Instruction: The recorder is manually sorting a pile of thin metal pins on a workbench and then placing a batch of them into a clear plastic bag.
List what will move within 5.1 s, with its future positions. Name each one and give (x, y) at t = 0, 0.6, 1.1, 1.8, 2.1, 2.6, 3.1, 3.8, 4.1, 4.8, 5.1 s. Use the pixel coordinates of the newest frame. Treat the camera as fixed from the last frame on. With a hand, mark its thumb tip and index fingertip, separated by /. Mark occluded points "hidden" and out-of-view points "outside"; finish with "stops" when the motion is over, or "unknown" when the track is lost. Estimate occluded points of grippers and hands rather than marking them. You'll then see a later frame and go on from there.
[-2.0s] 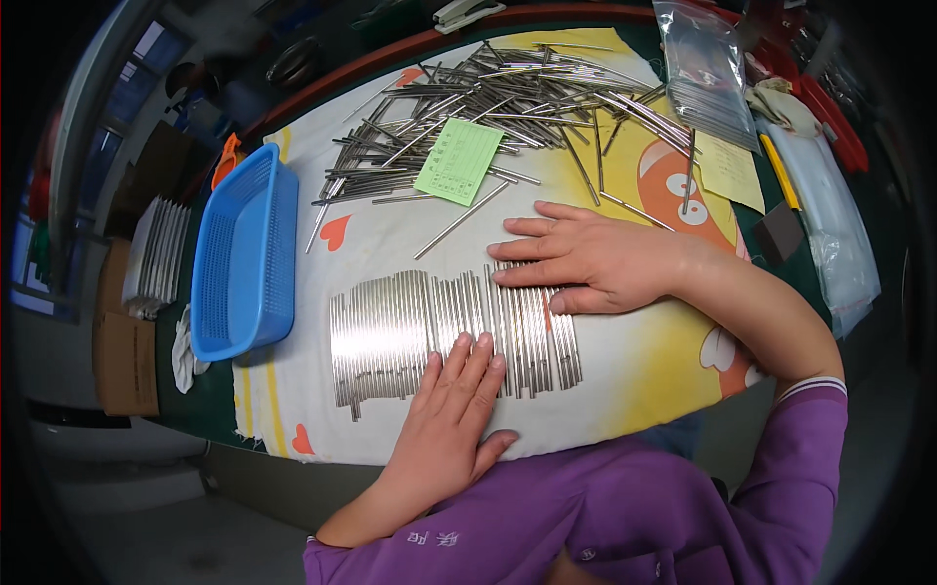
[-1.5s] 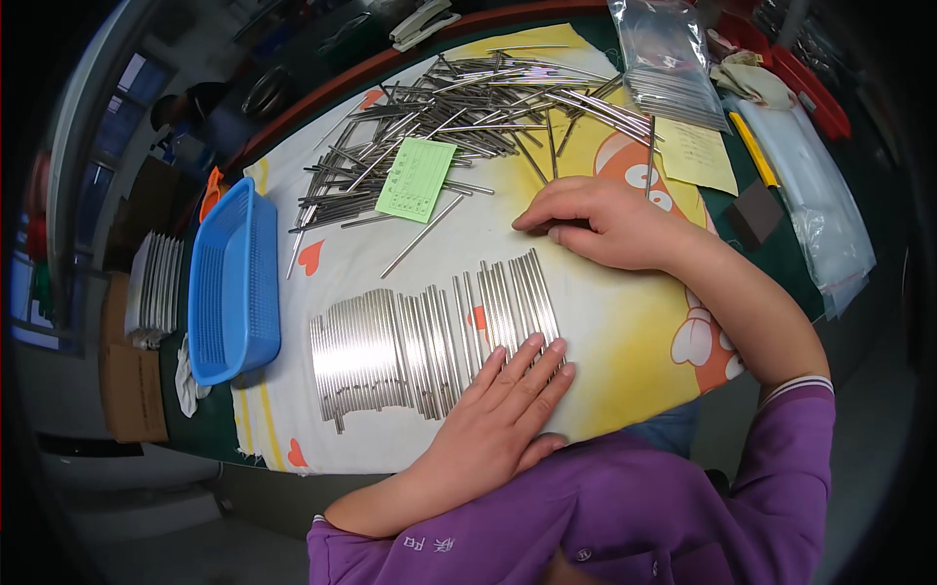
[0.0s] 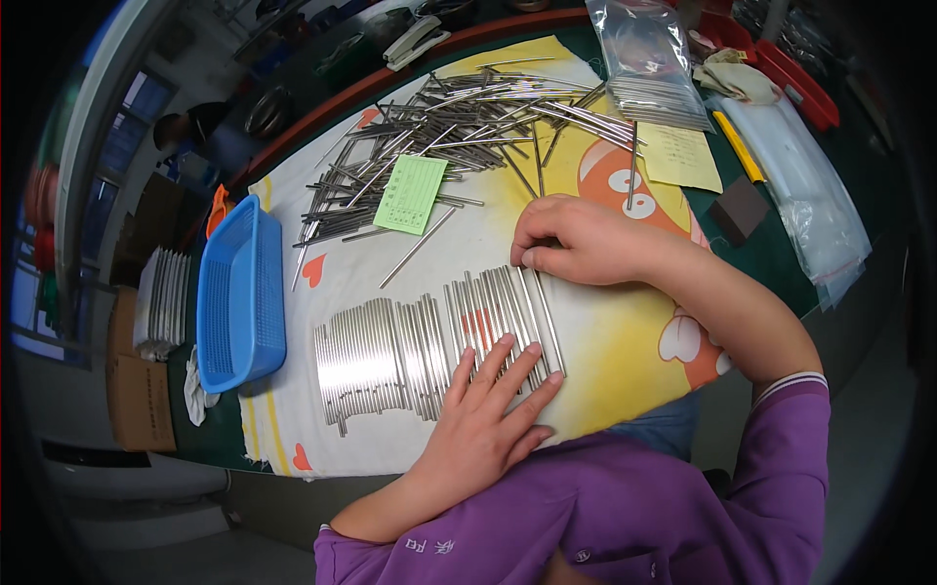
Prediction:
single thin metal pin: (531, 320) (532, 320) (607, 158) (577, 62) (553, 62) (548, 59) (549, 55) (550, 51) (535, 52) stops
row of aligned metal pins: (433, 348) (429, 346) (417, 347) (411, 348) (412, 348) (412, 348) (414, 351) hidden hidden (410, 351) (404, 351)
left hand: (545, 432)/(558, 377) (536, 423)/(551, 375) (555, 390)/(569, 313) (542, 389)/(519, 305) (543, 391)/(513, 305) (552, 384)/(519, 301) (557, 394)/(523, 308) unknown
right hand: (533, 262)/(526, 259) (517, 261)/(514, 265) (652, 98)/(638, 97) (590, 70)/(592, 67) (591, 65)/(585, 60) (571, 74)/(561, 71) (588, 59)/(581, 58) (576, 48)/(573, 46) (555, 67)/(554, 64) (557, 417)/(506, 378) (543, 439)/(493, 402)

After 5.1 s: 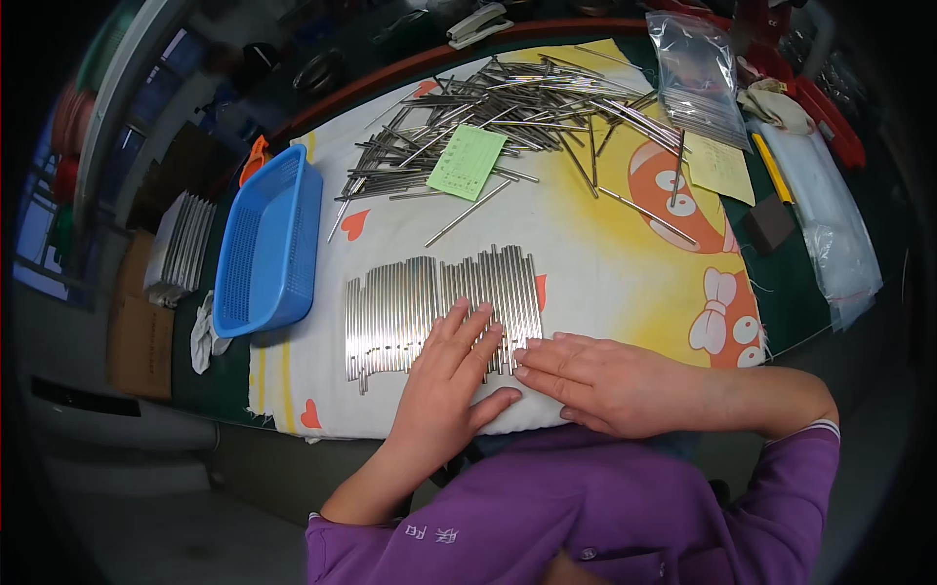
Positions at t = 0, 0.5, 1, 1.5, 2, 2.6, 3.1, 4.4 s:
row of aligned metal pins: (442, 312) (454, 312) (471, 310) (462, 313) (446, 316) (440, 319) (436, 322) (416, 309)
left hand: (509, 393)/(500, 333) (514, 385)/(517, 341) (573, 373)/(570, 330) (585, 381)/(587, 333) (440, 383)/(404, 315) (400, 393)/(385, 336) (355, 378)/(344, 347) (453, 382)/(448, 347)
right hand: (569, 417)/(527, 372) (635, 375)/(624, 344) (638, 370)/(633, 345) (644, 368)/(636, 346) (653, 365)/(643, 344) stops

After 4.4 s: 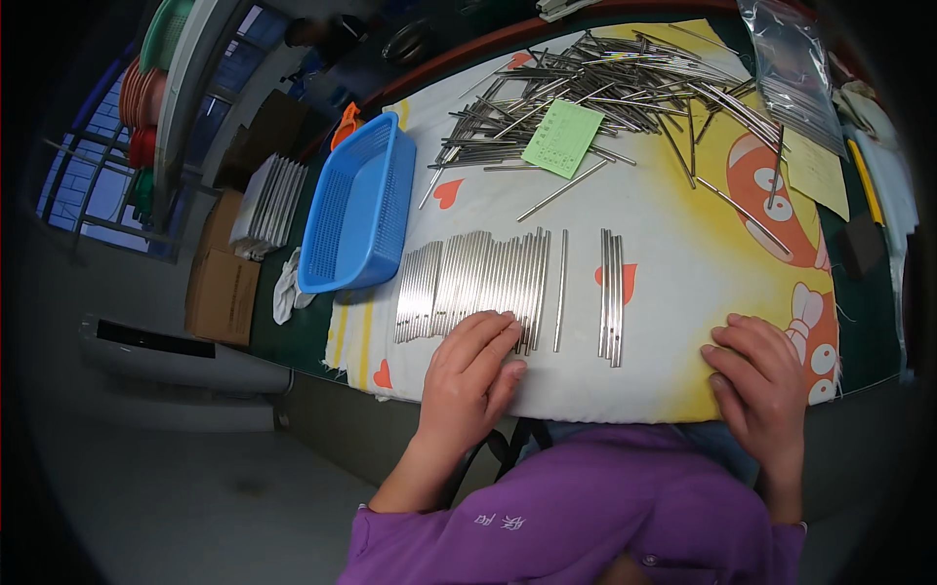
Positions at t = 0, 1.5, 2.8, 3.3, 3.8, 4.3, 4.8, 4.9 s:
row of aligned metal pins: (493, 288) (474, 287) (476, 291) (464, 297) stops
clear plastic zip bag: (792, 76) (789, 50) (793, 31) (731, 111) (703, 212) (684, 325) (719, 287) (719, 308)
left hand: (523, 365)/(522, 329) (544, 382)/(544, 346) (557, 371)/(557, 348) (604, 170)/outside (634, 203)/(627, 161) (569, 381)/(578, 364) (715, 473)/(745, 474) (702, 481)/(741, 481)
right hand: (721, 378)/(718, 353) (785, 93)/(777, 44) unknown

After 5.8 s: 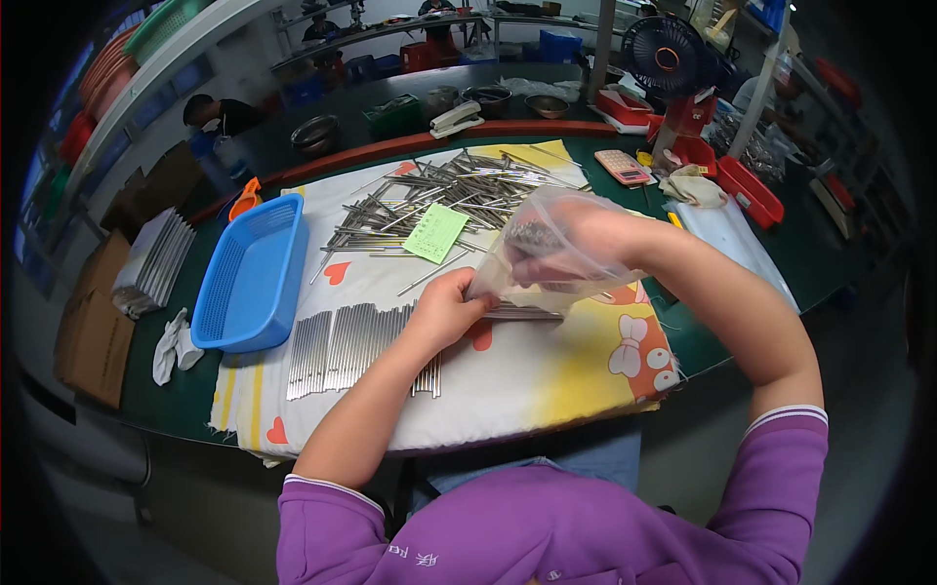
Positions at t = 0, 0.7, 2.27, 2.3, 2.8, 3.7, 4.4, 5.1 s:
clear plastic zip bag: (549, 256) (482, 210) stops
bundle of metal pins: (536, 238) (715, 260) (631, 317) (630, 316) (618, 311) (616, 387) (742, 282) (653, 311)
left hand: (496, 300)/(490, 300) (443, 271)/(435, 275) (437, 260)/(396, 217) (439, 262)/(385, 211) (650, 321)/(643, 302) (577, 288)/(615, 312) (399, 274)/(442, 283) (422, 283)/(458, 296)
right hand: (522, 273)/(523, 253) (775, 233)/(751, 225) (600, 321)/(600, 323) (598, 321)/(598, 324) (592, 329)/(591, 302) (567, 381)/(586, 366) (732, 266)/(745, 229) (636, 294)/(642, 285)

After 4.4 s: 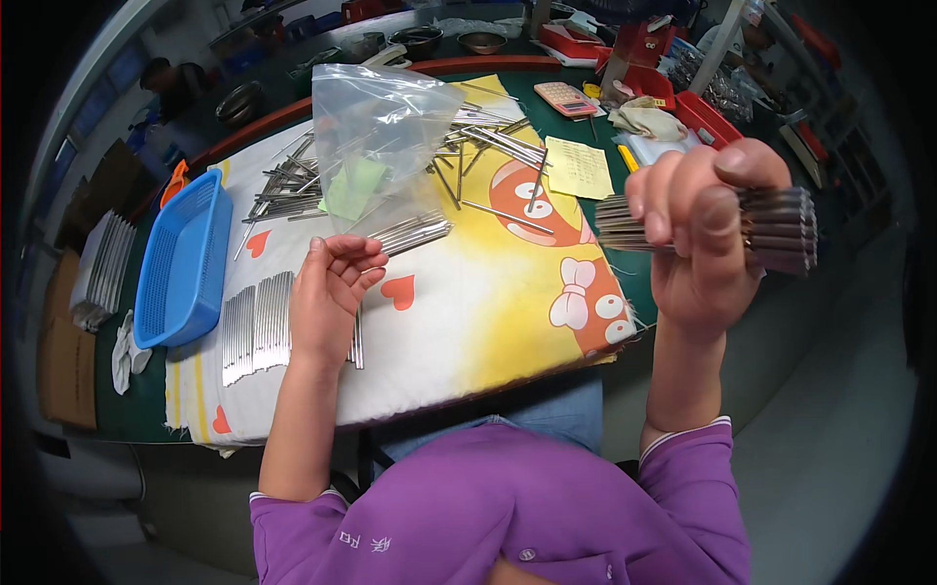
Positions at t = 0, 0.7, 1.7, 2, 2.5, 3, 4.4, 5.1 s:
clear plastic zip bag: (381, 155) (381, 155) (381, 155) (381, 155) (381, 149) (355, 164) (444, 206) (437, 227)
bundle of metal pins: (707, 228) (600, 256) (494, 278) (490, 288) (499, 293) (501, 292) (506, 294) (511, 297)
left hand: (311, 237)/(360, 241) (334, 245)/(376, 254) (484, 298)/(484, 237) (495, 310)/(471, 248) (515, 331)/(486, 261) (519, 331)/(490, 261) (526, 326)/(497, 265) (526, 326)/(500, 266)
right hand: (693, 205)/(710, 159) (579, 240)/(587, 229) (505, 292)/(507, 267) (493, 314)/(482, 260) (421, 60)/(421, 46) (411, 159)/(402, 140) (431, 238)/(422, 229) (411, 251)/(416, 247)

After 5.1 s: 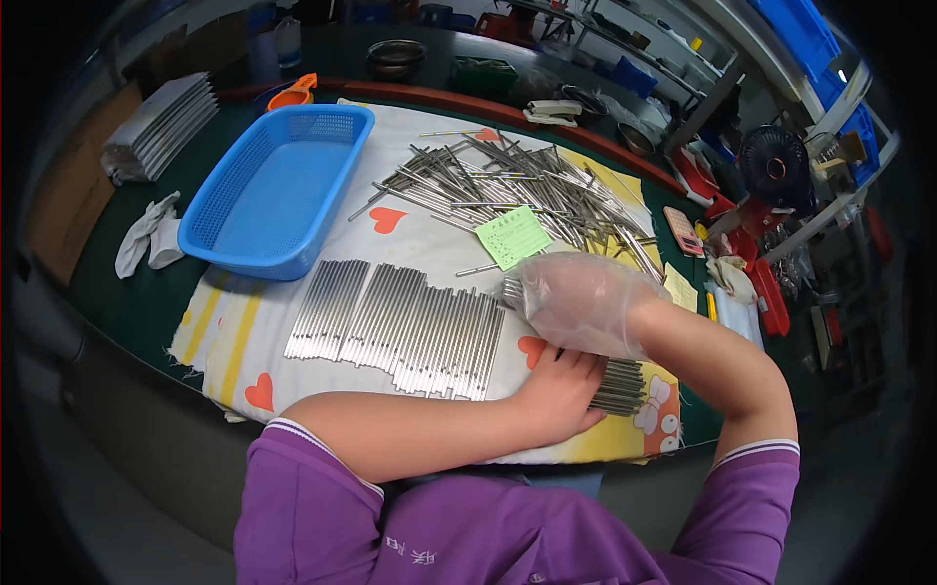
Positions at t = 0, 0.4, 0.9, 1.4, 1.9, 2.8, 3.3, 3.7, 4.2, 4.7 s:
clear plastic zip bag: (583, 303) (657, 270) (667, 327) (629, 311) (618, 289) (495, 138) stops
bundle of metal pins: (539, 298) (600, 242) (630, 285) (616, 275) (623, 271) (594, 265) (609, 265) (615, 255) (592, 257) (673, 222)
left hand: (599, 410)/(600, 352) (595, 405)/(596, 343) (639, 244)/(614, 224) (581, 218)/(579, 219) (551, 204)/(546, 204) (472, 72)/(428, 43) (602, 99)/(583, 47) (614, 115)/(607, 68) (622, 145)/(608, 103) (635, 281)/(625, 254)
right hand: (550, 312)/(550, 308) (598, 241)/(587, 217) (608, 282)/(606, 261) (600, 288)/(597, 260) (604, 268)/(601, 255) (580, 237)/(571, 237) (585, 243)/(580, 240) (585, 238)/(579, 226) (563, 241)/(560, 239) (652, 204)/(638, 196)

